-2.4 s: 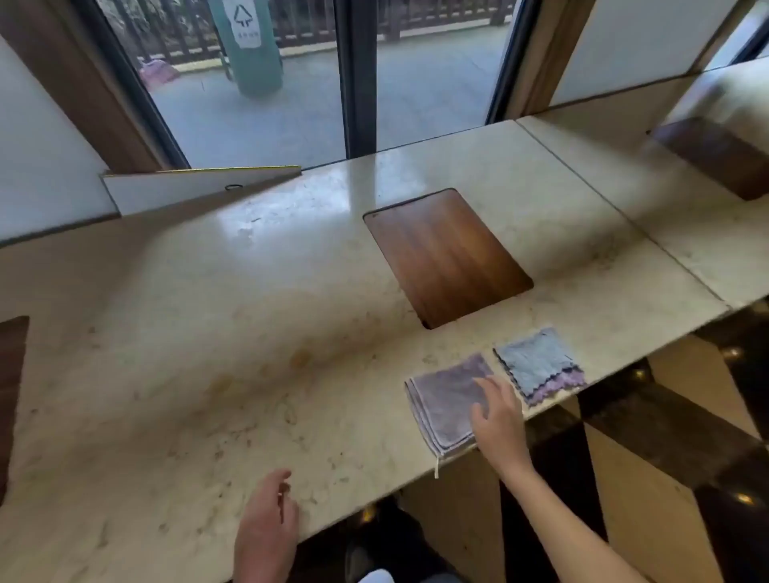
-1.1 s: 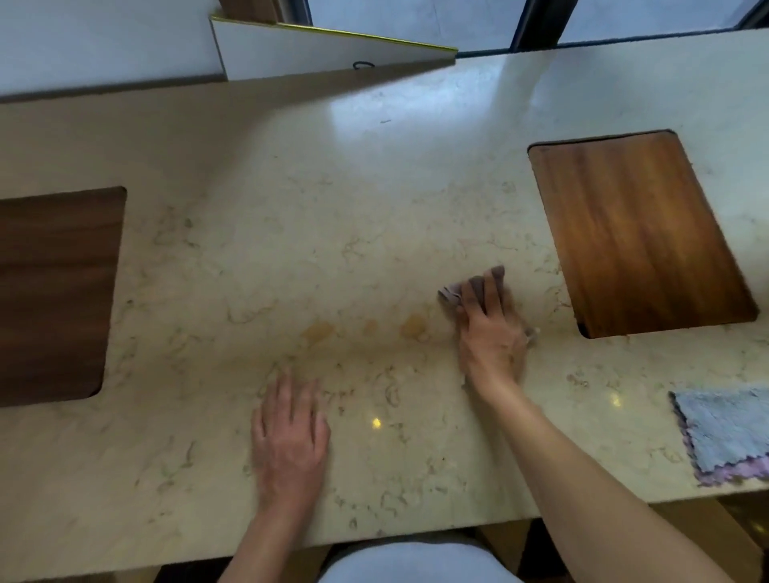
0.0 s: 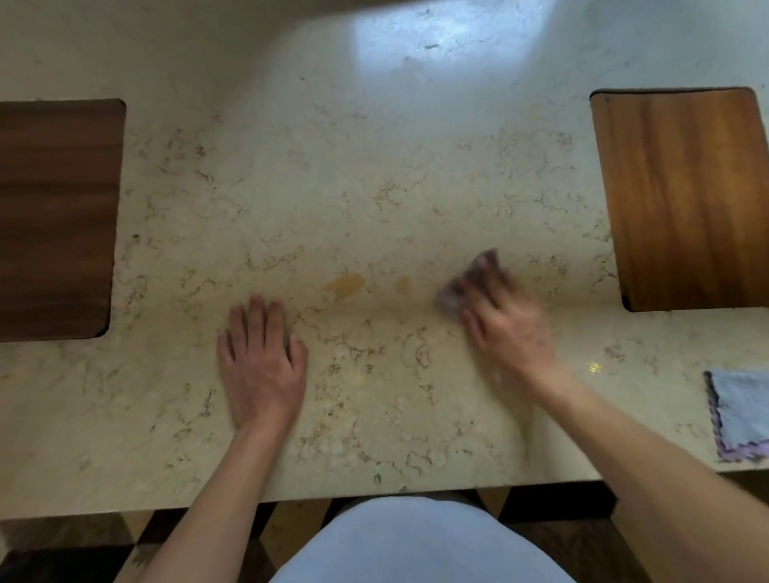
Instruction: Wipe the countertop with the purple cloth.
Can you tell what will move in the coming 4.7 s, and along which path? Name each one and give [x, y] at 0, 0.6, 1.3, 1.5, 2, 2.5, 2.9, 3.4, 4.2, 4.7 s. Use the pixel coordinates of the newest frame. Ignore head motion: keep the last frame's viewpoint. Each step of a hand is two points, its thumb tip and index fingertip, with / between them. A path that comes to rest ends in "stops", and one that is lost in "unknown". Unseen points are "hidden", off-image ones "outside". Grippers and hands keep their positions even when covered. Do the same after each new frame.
purple cloth: [478, 293] [464, 287] [436, 249] [355, 234] [371, 213] [282, 378] [301, 403] [372, 240] [433, 435] [464, 419]
left hand: [290, 334]/[267, 303] [275, 333]/[255, 308] [257, 330]/[248, 306] [253, 332]/[248, 306] [228, 335]/[218, 306] [228, 337]/[219, 313] [234, 340]/[220, 311] [239, 335]/[222, 316] [360, 324]/[345, 295] [387, 322]/[371, 285]
right hand: [461, 304]/[462, 270] [445, 304]/[441, 273] [424, 259]/[418, 234] [340, 241]/[335, 212] [360, 220]/[354, 197] [295, 389]/[259, 384] [303, 425]/[271, 406] [363, 249]/[351, 222] [442, 446]/[413, 447] [468, 437]/[442, 420]

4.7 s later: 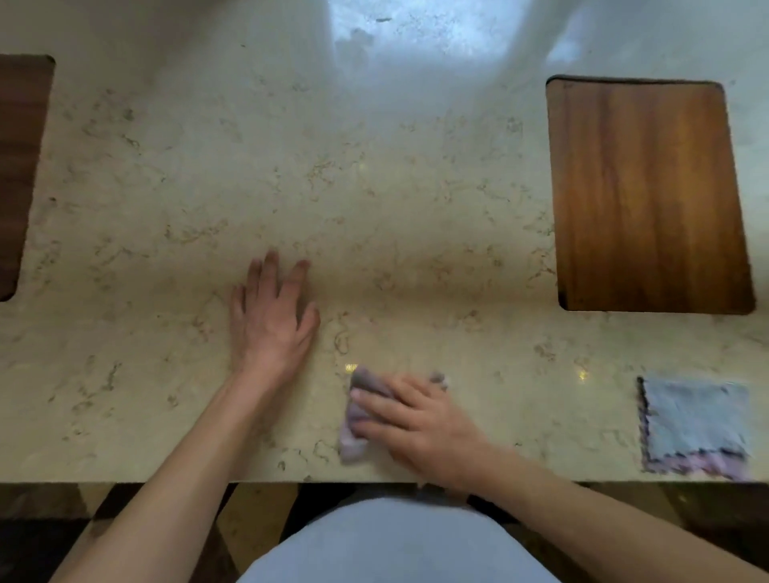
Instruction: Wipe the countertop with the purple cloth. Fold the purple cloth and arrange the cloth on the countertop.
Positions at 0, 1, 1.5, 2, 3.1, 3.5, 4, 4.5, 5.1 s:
purple cloth: [375, 411] [500, 284] [474, 418] [356, 276] [434, 373] [375, 405] [381, 409] [361, 448] [496, 514]
left hand: [310, 306]/[296, 266] [373, 323]/[353, 272] [377, 320]/[356, 270] [312, 293]/[303, 262] [215, 322]/[204, 276] [244, 335]/[240, 296] [361, 383]/[348, 382] [350, 443]/[330, 443] [450, 485]/[454, 494]
right hand: [378, 430]/[353, 411] [506, 310]/[484, 274] [468, 443]/[456, 403] [334, 293]/[344, 255] [413, 378]/[438, 343] [402, 391]/[409, 362] [407, 390]/[410, 381] [399, 403]/[371, 399] [551, 499]/[548, 473]

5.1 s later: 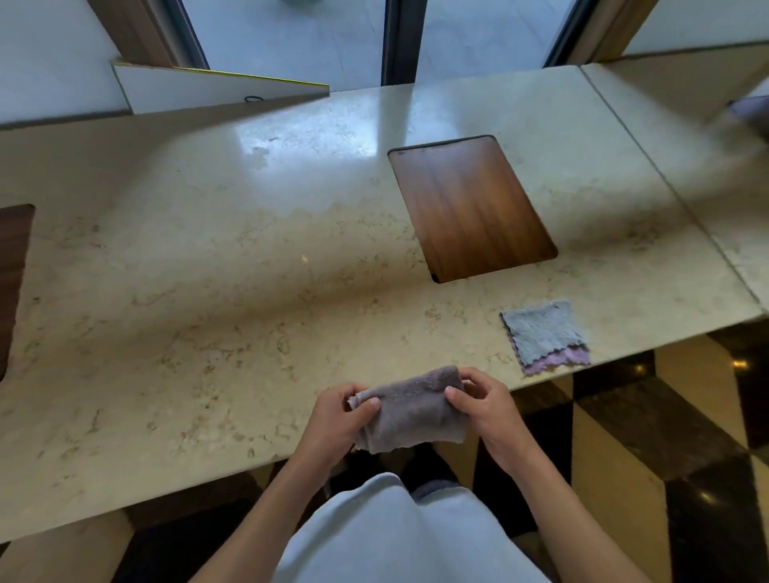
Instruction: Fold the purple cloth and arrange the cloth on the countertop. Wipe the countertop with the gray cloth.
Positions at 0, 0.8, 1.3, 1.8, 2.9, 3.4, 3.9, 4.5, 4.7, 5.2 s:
purple cloth: [410, 411] [461, 358] stops
gray cloth with scalloped edges: [544, 337] [544, 337] [536, 346] [544, 331] [355, 387] [352, 381] [295, 406] [228, 425] [294, 400] [192, 381]
left hand: [373, 402]/[378, 407] [429, 330]/[424, 332] [514, 304]/[505, 297] [519, 309]/[513, 307] [312, 365]/[311, 368] [233, 382]/[235, 372] [121, 403]/[119, 382] [112, 424]/[107, 394] [103, 425]/[99, 395] [68, 429]/[64, 394]
right hand: [442, 387]/[439, 375] [482, 322]/[493, 323] [568, 312]/[574, 308] [574, 302]/[580, 305] [384, 346]/[382, 348] [337, 398]/[342, 365] [265, 418]/[278, 386] [183, 439]/[203, 405] [268, 406]/[277, 374] [164, 386]/[170, 359]

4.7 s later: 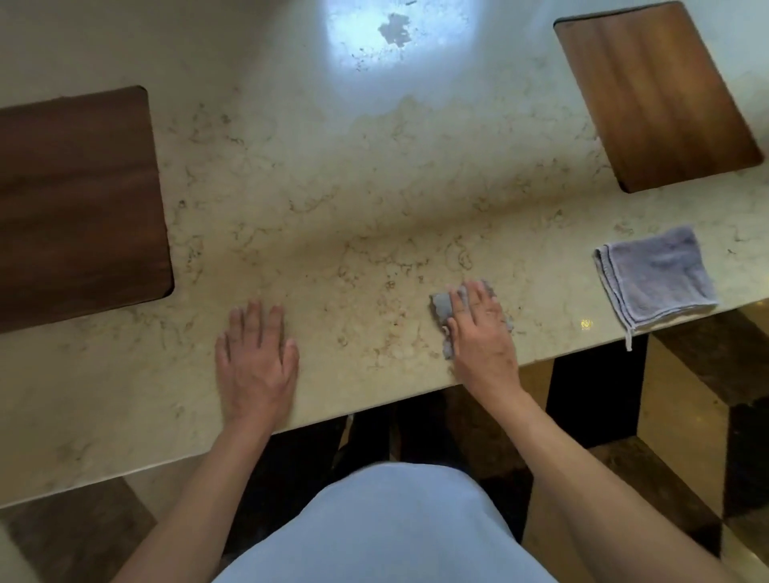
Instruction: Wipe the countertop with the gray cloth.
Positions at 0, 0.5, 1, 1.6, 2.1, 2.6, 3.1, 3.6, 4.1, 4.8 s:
gray cloth with scalloped edges: [466, 319] [349, 297] [285, 342] [306, 333] [343, 370] [382, 359] [425, 343] [427, 342] [494, 207] [524, 279]
left hand: [286, 340]/[270, 310] [253, 343]/[238, 308] [244, 340]/[228, 306] [267, 289]/[249, 266] [282, 284]/[262, 264] [322, 275]/[304, 250] [360, 266]/[330, 243] [358, 275]/[330, 250] [454, 270]/[435, 240] [488, 241]/[454, 216]
right hand: [451, 324]/[457, 291] [342, 302]/[337, 273] [267, 374]/[255, 349] [291, 364]/[276, 355] [351, 394]/[319, 380] [391, 383]/[359, 365] [430, 364]/[402, 346] [436, 363]/[406, 346] [490, 228]/[476, 208] [544, 300]/[511, 287]

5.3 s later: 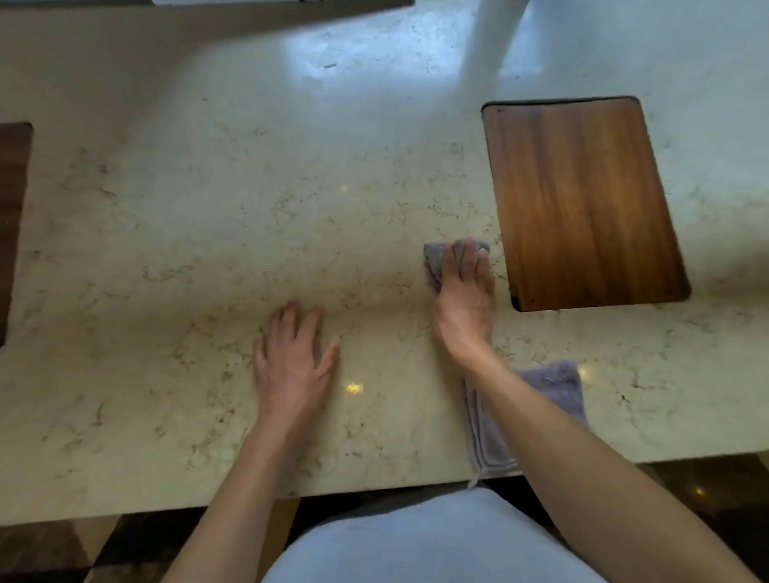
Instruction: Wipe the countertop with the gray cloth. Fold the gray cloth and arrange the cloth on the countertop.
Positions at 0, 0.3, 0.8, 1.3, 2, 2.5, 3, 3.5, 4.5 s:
gray cloth with scalloped edges: [455, 266] [414, 276] [285, 361] [218, 416] [293, 417] [328, 432] [554, 460] [637, 452] [652, 413]
left hand: [334, 340]/[314, 306] [190, 373]/[161, 341] [150, 379]/[138, 348] [166, 381]/[151, 345] [267, 403]/[256, 393] [306, 410]/[285, 402] [563, 445]/[548, 427] [595, 423]/[588, 397] [611, 417]/[609, 404]
right hand: [448, 284]/[459, 236] [398, 295]/[411, 255] [294, 382]/[282, 343] [224, 444]/[209, 408] [322, 389]/[331, 364] [370, 383]/[351, 390] [601, 427]/[563, 428] [690, 439]/[691, 441] [686, 412]/[706, 422]

